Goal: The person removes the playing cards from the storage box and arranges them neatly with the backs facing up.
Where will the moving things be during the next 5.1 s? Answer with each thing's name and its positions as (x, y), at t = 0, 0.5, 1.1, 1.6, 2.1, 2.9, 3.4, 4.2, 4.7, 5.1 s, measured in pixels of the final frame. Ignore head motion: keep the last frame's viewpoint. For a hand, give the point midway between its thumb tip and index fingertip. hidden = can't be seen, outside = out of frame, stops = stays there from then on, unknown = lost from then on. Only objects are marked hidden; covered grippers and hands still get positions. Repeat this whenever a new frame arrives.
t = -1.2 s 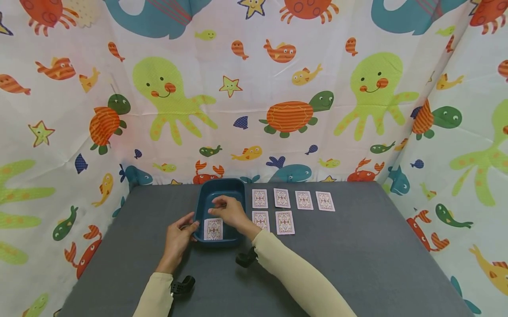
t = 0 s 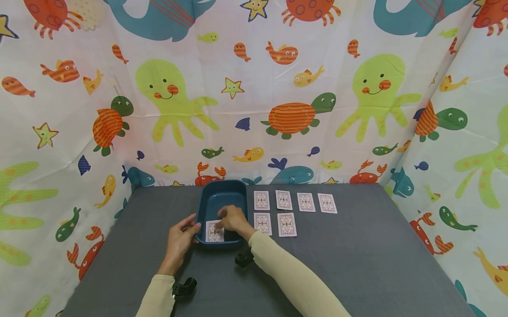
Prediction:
red-backed playing card: (214, 232) (215, 231) (214, 228) (213, 227) (213, 216) (226, 213) (246, 217) (277, 223) (295, 225) (306, 224)
right hand: (220, 221) (221, 225) (220, 219) (220, 216) (222, 203) (236, 200) (255, 203) (284, 209) (303, 211) (312, 211)

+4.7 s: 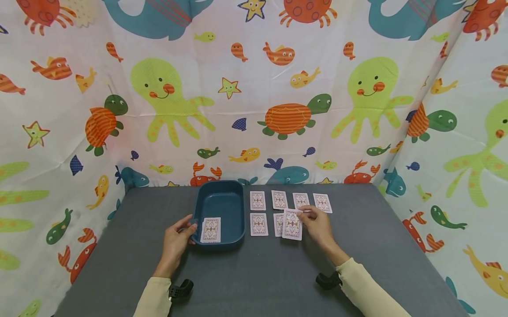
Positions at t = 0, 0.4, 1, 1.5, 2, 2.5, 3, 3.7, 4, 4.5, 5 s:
red-backed playing card: (292, 225) (303, 224) stops
right hand: (299, 211) (308, 211) (312, 214) (310, 214) (311, 212) (308, 208) (293, 206) (267, 208) (257, 208) (239, 206) (224, 206)

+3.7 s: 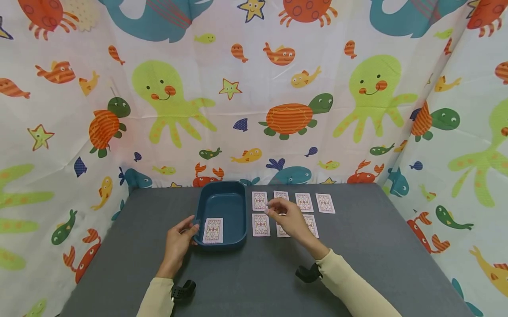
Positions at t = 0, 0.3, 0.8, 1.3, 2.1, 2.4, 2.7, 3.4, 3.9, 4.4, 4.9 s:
red-backed playing card: (214, 231) (214, 231) (214, 231) (214, 231) (214, 231) (214, 231) (214, 231) (213, 230) (211, 228) (209, 220) (215, 214)
right hand: (268, 208) (258, 209) (240, 206) (225, 207) (214, 210) (215, 215) (216, 220) (220, 225) (220, 214) (217, 207) (225, 201)

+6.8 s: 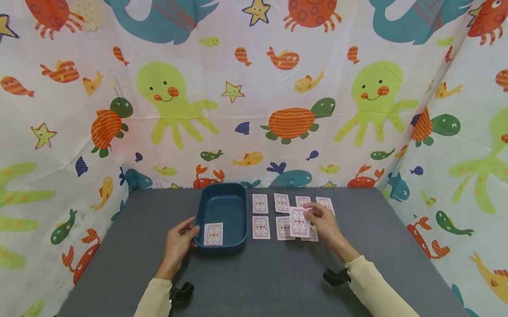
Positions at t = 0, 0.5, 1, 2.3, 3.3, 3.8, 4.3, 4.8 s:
red-backed playing card: (299, 222) (312, 225) (323, 229) (330, 230) stops
right hand: (305, 209) (318, 212) (329, 215) (335, 219) (335, 208) (317, 201) (299, 201) (282, 201)

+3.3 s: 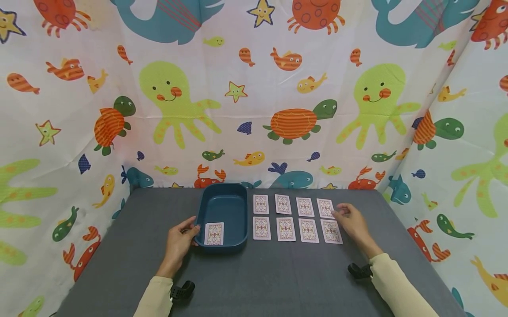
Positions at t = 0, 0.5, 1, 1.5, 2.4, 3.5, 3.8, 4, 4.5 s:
right hand: (336, 209) (318, 202) (300, 202) (284, 202) (239, 205) (216, 207) (215, 211) (215, 214) (217, 221)

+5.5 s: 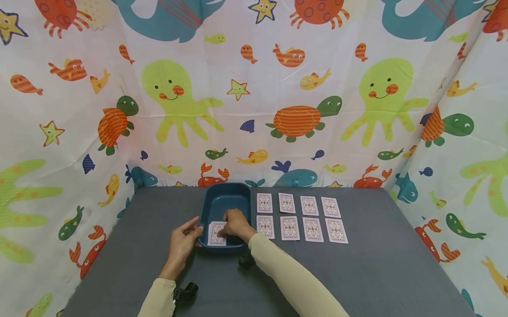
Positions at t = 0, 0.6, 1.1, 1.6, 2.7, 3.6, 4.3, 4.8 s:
red-backed playing card: (217, 233) (216, 230) (216, 219) (221, 215) (253, 228) (268, 245) (267, 253) (266, 255)
right hand: (224, 228) (222, 218) (224, 205) (230, 201) (262, 214) (275, 231) (273, 239) (272, 240)

